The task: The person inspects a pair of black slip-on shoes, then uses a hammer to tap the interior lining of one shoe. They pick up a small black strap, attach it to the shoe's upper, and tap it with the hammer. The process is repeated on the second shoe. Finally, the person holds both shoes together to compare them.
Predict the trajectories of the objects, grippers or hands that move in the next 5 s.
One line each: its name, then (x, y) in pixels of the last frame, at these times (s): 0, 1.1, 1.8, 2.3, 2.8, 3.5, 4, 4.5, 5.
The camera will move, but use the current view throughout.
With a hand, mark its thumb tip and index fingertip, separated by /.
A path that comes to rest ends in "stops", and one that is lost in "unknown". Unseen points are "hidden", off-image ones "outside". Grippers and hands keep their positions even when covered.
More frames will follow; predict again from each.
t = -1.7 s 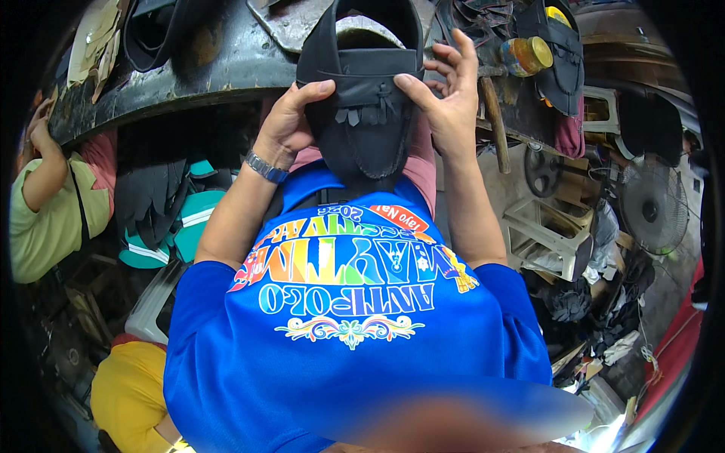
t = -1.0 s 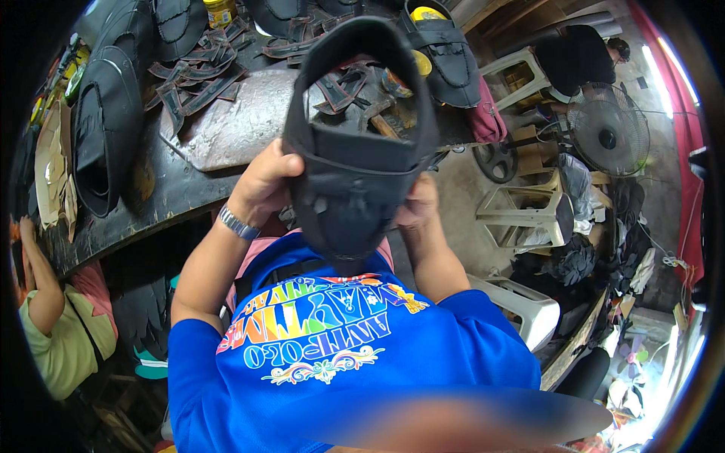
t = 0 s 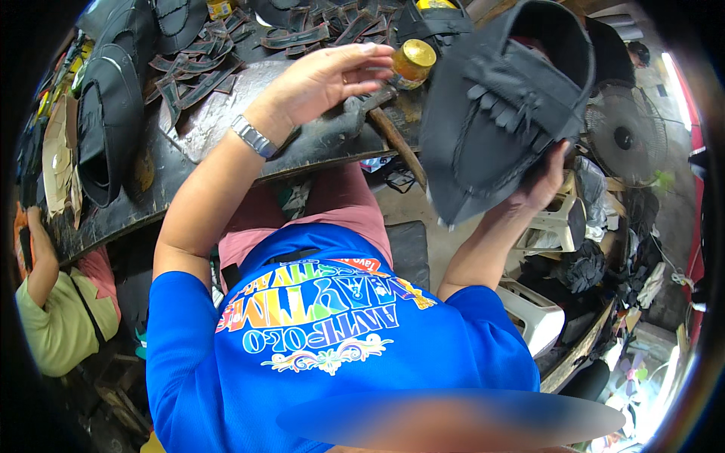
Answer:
black tasseled loafer upper: (506, 111) (511, 68) (546, 120) (479, 128) (472, 133) (462, 129) (456, 133) (451, 129) (452, 135)
black tasseled loafer upper: (436, 25) (450, 41) (451, 78) (394, 103) (385, 114) (374, 113) (365, 123) (353, 125) (362, 122)
left hand: (367, 43)/(390, 52) (432, 16)/(426, 18) (453, 103)/(464, 84) (394, 141)/(403, 118) (388, 142)/(398, 120) (378, 143)/(386, 120) (367, 144)/(377, 121) (353, 145)/(364, 125) (364, 152)/(371, 126)
right hand: (560, 142)/(549, 114) (498, 88)/(496, 81) (508, 158)/(511, 150) (449, 173)/(448, 166) (442, 169)/(442, 162) (432, 173)/(431, 168) (428, 174)/(431, 162) (430, 180)/(433, 168) (436, 179)/(437, 165)

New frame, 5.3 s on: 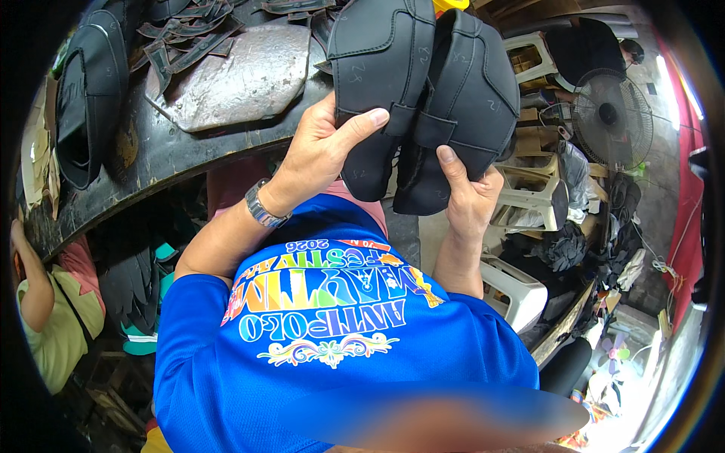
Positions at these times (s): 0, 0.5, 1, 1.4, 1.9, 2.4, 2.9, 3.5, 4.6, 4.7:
black tasseled loafer upper: (462, 104) (463, 105) (462, 106) (461, 107) (460, 108) (459, 103) (463, 102) (461, 103) (530, 151) (525, 150)
black tasseled loafer upper: (378, 88) (380, 89) (380, 88) (384, 86) (389, 88) (385, 86) (386, 87) (384, 87) (494, 27) (494, 21)
left hand: (381, 117)/(387, 92) (380, 118)/(388, 94) (383, 120)/(389, 95) (385, 123)/(392, 99) (388, 121)/(394, 97) (382, 120)/(390, 101) (384, 122)/(390, 103) (385, 126)/(391, 106) outside outside
right hand: (443, 150)/(442, 139) (441, 149)/(441, 137) (438, 150)/(438, 138) (443, 149)/(442, 138) (442, 152)/(445, 138) (438, 153)/(444, 136) (441, 152)/(447, 136) (437, 152)/(445, 135) (532, 174)/(547, 161) (529, 175)/(542, 160)

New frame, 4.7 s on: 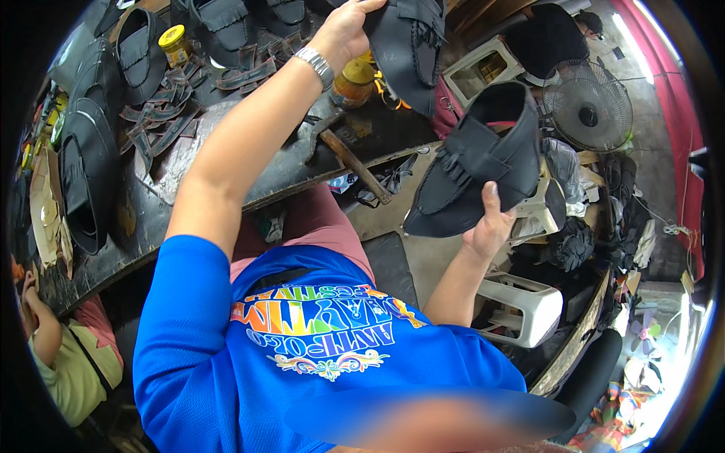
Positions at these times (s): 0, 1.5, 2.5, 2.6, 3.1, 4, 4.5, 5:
black tasseled loafer upper: (478, 162) (184, 152) (219, 144) (219, 144) (224, 147) (225, 153) (214, 164) (211, 182)
black tasseled loafer upper: (408, 45) (362, 58) stops
wooden-handled hammer: (347, 156) (347, 156) (237, 155) (229, 158) (242, 165) (254, 176) (253, 120) (267, 191)
left hand: outside (118, 180)/(134, 157) (159, 143)/(153, 134) (160, 143)/(153, 134) (156, 144)/(151, 134) (154, 144)/(150, 134) (137, 144)/(137, 132) (144, 130)/(147, 123)
right hand: (487, 186)/(500, 167) (217, 192)/(192, 185) (253, 178)/(245, 138) (243, 179)/(233, 144) (255, 183)/(245, 151) (272, 199)/(258, 164) (274, 160)/(267, 123) (279, 205)/(265, 176)

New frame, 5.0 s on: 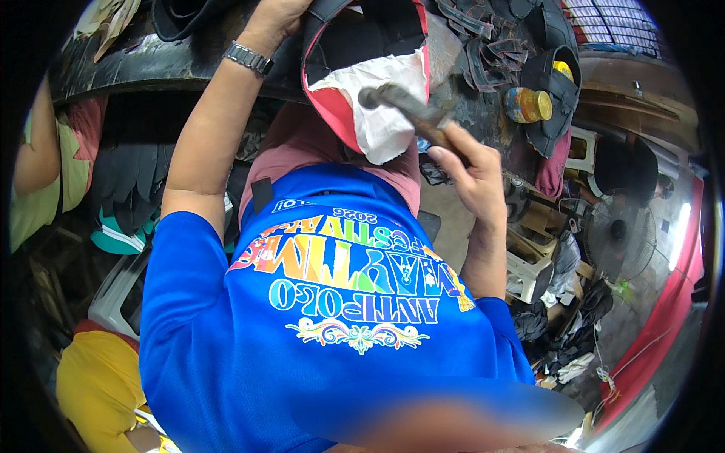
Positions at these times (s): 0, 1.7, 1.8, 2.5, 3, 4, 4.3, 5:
black tasseled loafer upper: (367, 68) (371, 73) (370, 72) (378, 76) (379, 74) (287, 122) (291, 127) (382, 126)
wooden-handled hammer: (426, 126) (459, 75) (433, 80) (437, 84) (442, 51) (496, 141) (498, 133) (533, 152)
left hand: outside outside outside outside outside (207, 0)/outside (216, 2)/outside outside
right hand: (435, 148)/(440, 114) (450, 112)/(465, 84) (440, 116)/(454, 87) (433, 113)/(448, 82) (433, 87)/(443, 61) (496, 159)/(507, 149) (497, 152)/(509, 143) (413, 134)/(424, 92)

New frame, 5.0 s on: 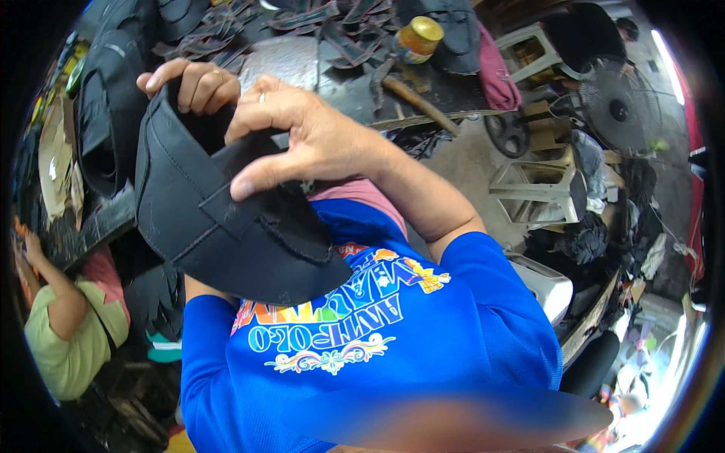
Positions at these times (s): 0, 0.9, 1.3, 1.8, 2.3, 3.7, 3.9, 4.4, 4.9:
black tasseled loafer upper: (232, 204) outside outside outside (428, 1) (391, 85) (393, 98) (397, 102) (588, 126)
black tasseled loafer upper: (453, 32) (453, 32) (453, 32) (453, 32) (453, 32) (365, 83) (368, 91) (372, 97) (540, 126)
left hand: (136, 91)/(144, 98) (284, 121)/(289, 112) (283, 119)/(288, 110) (283, 113)/(288, 105) (296, 121)/(302, 110) (313, 43)/(352, 49) (311, 56)/(348, 60) (377, 157)/(384, 122) (473, 163)/(483, 138)
right hand: (239, 202)/(232, 152) outside outside outside outside (411, 124)/(416, 79) (400, 158)/(411, 87) (389, 170)/(422, 95) (579, 117)/(578, 103)

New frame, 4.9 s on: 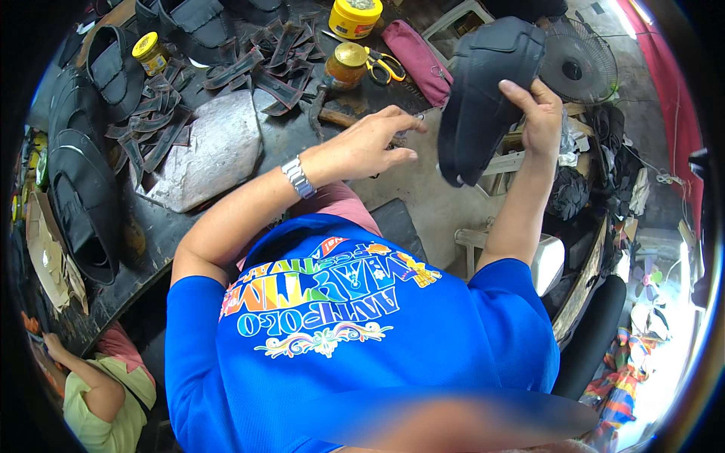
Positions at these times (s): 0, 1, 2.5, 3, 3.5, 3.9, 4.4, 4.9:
black tasseled loafer upper: (487, 96) (449, 55) (398, 41) stops
black tasseled loafer upper: (473, 102) (439, 65) hidden hidden (396, 52) stops
black fringed loafer upper without strap: hidden hidden outside (268, 61) (230, 193) (217, 198) (232, 179) (240, 176)
small black strap: hidden hidden hidden hidden hidden hidden (256, 81) (263, 64)
left hand: (415, 152)/(420, 128) (408, 93)/(407, 92) (216, 170)/(216, 159) (220, 166)/(218, 157) (140, 185)/(181, 168) (160, 203)/(177, 184) (175, 192)/(189, 174) (166, 180)/(189, 161)
right hand: (501, 85)/(499, 72) (426, 43)/(436, 35) outside outside (260, 112)/(233, 117) (329, 79)/(327, 58) (264, 89)/(264, 74) (277, 63)/(267, 43)

